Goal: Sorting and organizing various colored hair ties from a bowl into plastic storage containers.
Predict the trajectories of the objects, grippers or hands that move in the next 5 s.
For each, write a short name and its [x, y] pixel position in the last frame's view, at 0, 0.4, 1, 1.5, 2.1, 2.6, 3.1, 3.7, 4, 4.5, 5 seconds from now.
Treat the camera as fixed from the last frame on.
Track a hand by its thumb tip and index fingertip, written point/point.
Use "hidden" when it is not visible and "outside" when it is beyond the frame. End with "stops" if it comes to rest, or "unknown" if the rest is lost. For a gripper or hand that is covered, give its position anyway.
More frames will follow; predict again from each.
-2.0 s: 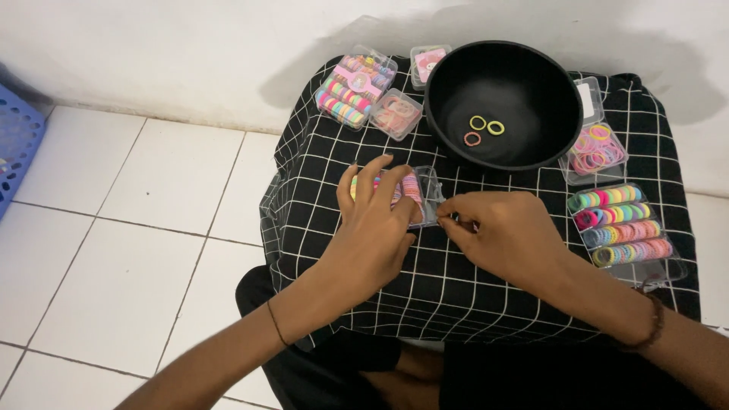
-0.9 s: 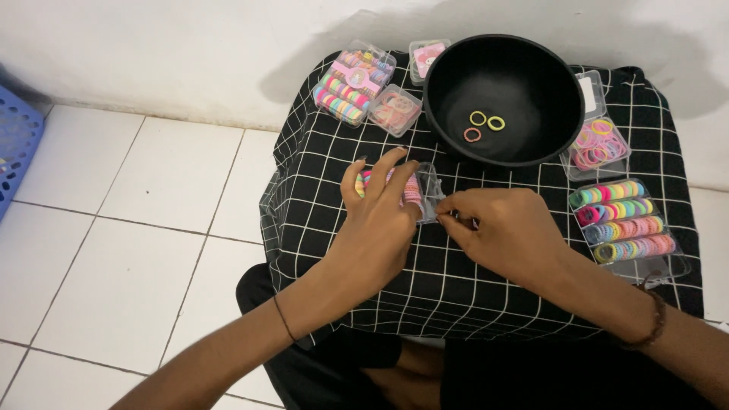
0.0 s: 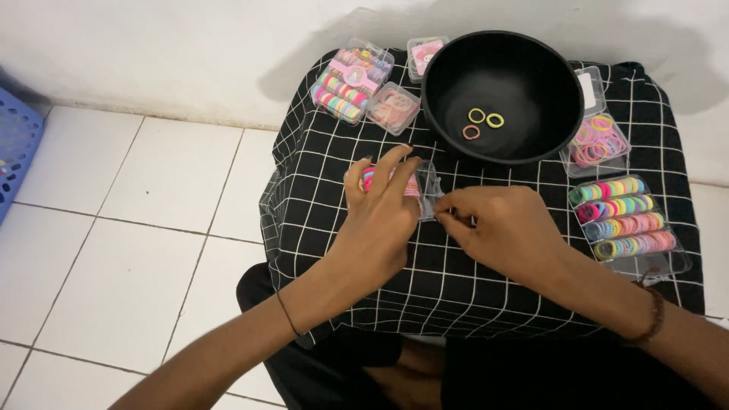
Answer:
light pink hair tie: hidden hidden hidden [481, 216] [426, 209] [413, 210] [413, 212] [413, 214] [415, 214] hidden hidden
left hand: [397, 223]/[409, 210] [406, 225]/[412, 212] [409, 227]/[414, 214] [408, 227]/[413, 214] [408, 227]/[412, 214] [408, 225]/[412, 205] [406, 224]/[409, 207] [406, 223]/[409, 209] [406, 224]/[410, 208] [410, 222]/[411, 210] [414, 236]/[411, 207]
right hand: [443, 216]/[437, 206] [444, 213]/[438, 205] [467, 210]/[460, 198] [488, 213]/[483, 203] [442, 212]/[437, 206] [425, 210]/[421, 202] [427, 213]/[418, 213] [427, 219]/[427, 226] [441, 211]/[430, 216] [440, 217]/[426, 216] [449, 209]/[432, 204]

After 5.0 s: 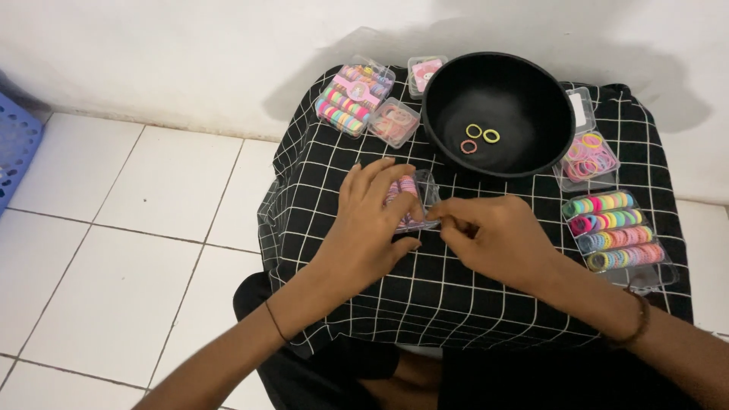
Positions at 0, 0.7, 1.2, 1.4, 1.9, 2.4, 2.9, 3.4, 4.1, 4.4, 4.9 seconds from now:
light blue hair tie: [462, 230] [462, 230] [462, 230] [462, 230] [459, 231] [413, 221] [413, 220] [414, 222] [415, 224] [413, 224] hidden
left hand: [414, 246]/[412, 217] [409, 233]/[407, 226] [409, 231]/[412, 227] [409, 236]/[411, 226] stops
right hand: [449, 219]/[432, 214] [494, 211]/[477, 202] [493, 201]/[474, 200] [470, 221]/[464, 207] [462, 231]/[467, 227] [427, 222]/[421, 215] [431, 217]/[425, 213] [424, 220]/[423, 219] [435, 223]/[429, 220] [432, 229]/[424, 223] [441, 221]/[430, 216]

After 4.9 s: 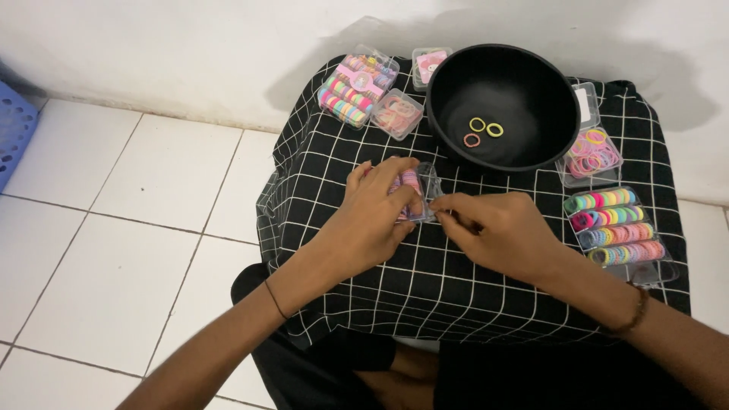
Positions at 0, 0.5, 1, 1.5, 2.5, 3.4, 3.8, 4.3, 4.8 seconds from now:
orange hair tie: hidden hidden hidden hidden [516, 231] [418, 208] [415, 211] hidden hidden
left hand: [409, 229]/[411, 213] [410, 227]/[409, 221] [407, 230]/[411, 221] [389, 227]/[409, 219] [391, 224]/[410, 218] [402, 225]/[411, 215] stops
right hand: [444, 214]/[433, 207] [462, 201]/[452, 191] [466, 196]/[459, 189] [478, 218]/[472, 210] [519, 225]/[518, 225] [428, 206]/[420, 204] [426, 209]/[417, 209] [420, 216]/[417, 217] [426, 218]/[420, 220]

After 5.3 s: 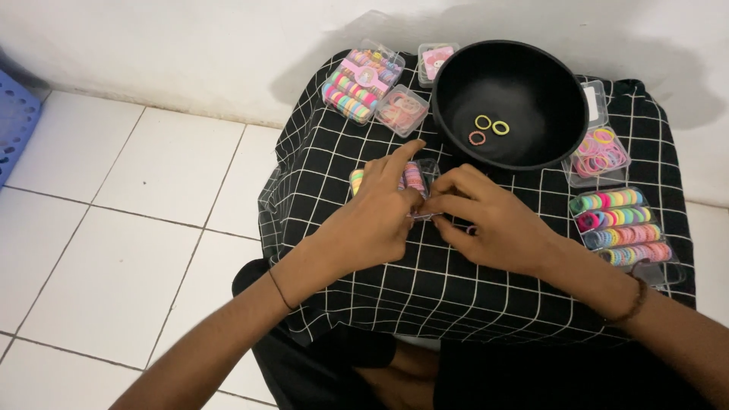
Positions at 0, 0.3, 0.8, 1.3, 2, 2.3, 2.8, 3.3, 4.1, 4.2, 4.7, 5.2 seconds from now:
left hand: [408, 223]/[412, 211] [409, 221]/[418, 209] [413, 222]/[417, 199] [412, 224]/[417, 203] [418, 237]/[421, 183] [432, 248]/[425, 184] [454, 234]/[425, 177] [433, 244]/[424, 168] [435, 242]/[425, 163] [434, 245]/[428, 168] [389, 261]/[397, 155] [415, 247]/[415, 162]
right hand: [433, 214]/[427, 215] [434, 212]/[430, 216] [436, 209]/[436, 205] [434, 212]/[431, 209] [438, 211]/[434, 202] [438, 219]/[433, 211] [457, 215]/[450, 207] [435, 225]/[434, 226] [436, 225]/[434, 223] [438, 223]/[434, 222] [464, 219]/[456, 217] [497, 203]/[489, 193]

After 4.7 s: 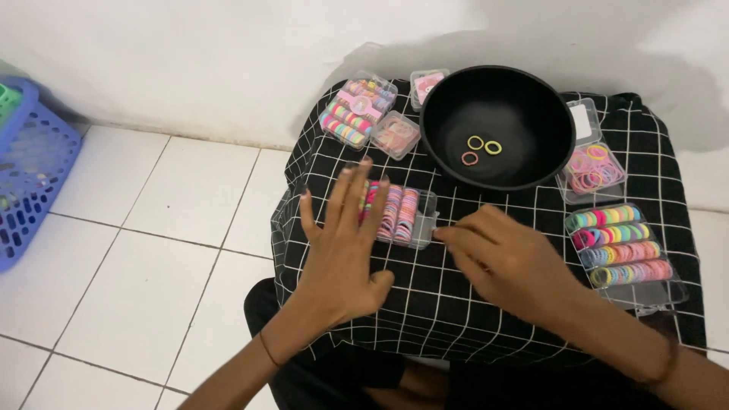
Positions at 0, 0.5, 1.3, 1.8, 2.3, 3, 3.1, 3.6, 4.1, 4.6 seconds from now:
left hand: [379, 282]/[383, 181] [404, 268]/[402, 187] [384, 240]/[384, 218] [387, 249]/[380, 228] [385, 243]/[376, 228] [393, 239]/[380, 229] [397, 244]/[379, 232] [390, 222]/[384, 227] [393, 236]/[392, 225] [423, 254]/[394, 196]
right hand: [449, 241]/[440, 239] [480, 225]/[472, 215] [487, 218]/[476, 212] [490, 221]/[481, 211] [485, 227]/[476, 220] [486, 233]/[477, 225] [485, 233]/[476, 225] [493, 231]/[483, 225] [502, 228]/[492, 221] [509, 235]/[499, 227]

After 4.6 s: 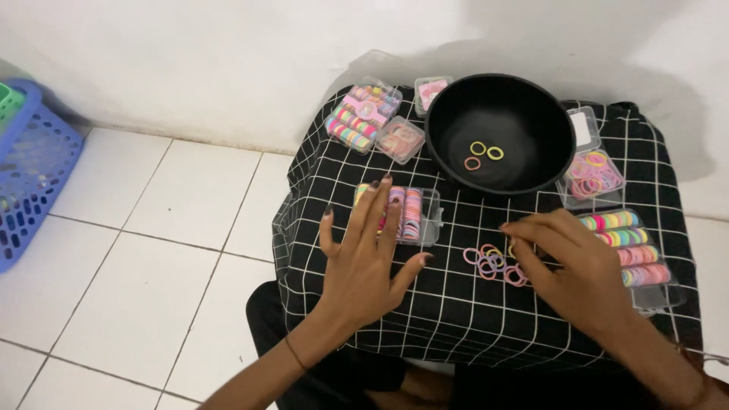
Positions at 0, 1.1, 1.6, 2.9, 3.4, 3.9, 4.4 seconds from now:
left hand: [428, 255]/[399, 198] [424, 254]/[398, 225] [420, 252]/[396, 219] [419, 252]/[397, 211] [419, 254]/[398, 211] [450, 268]/[401, 185] [442, 241]/[407, 174]
right hand: [513, 236]/[503, 228] [549, 232]/[545, 230] [548, 233]/[544, 229] [551, 231]/[545, 227] [552, 229]/[548, 227] [556, 231]/[552, 229] [560, 231]/[554, 226]

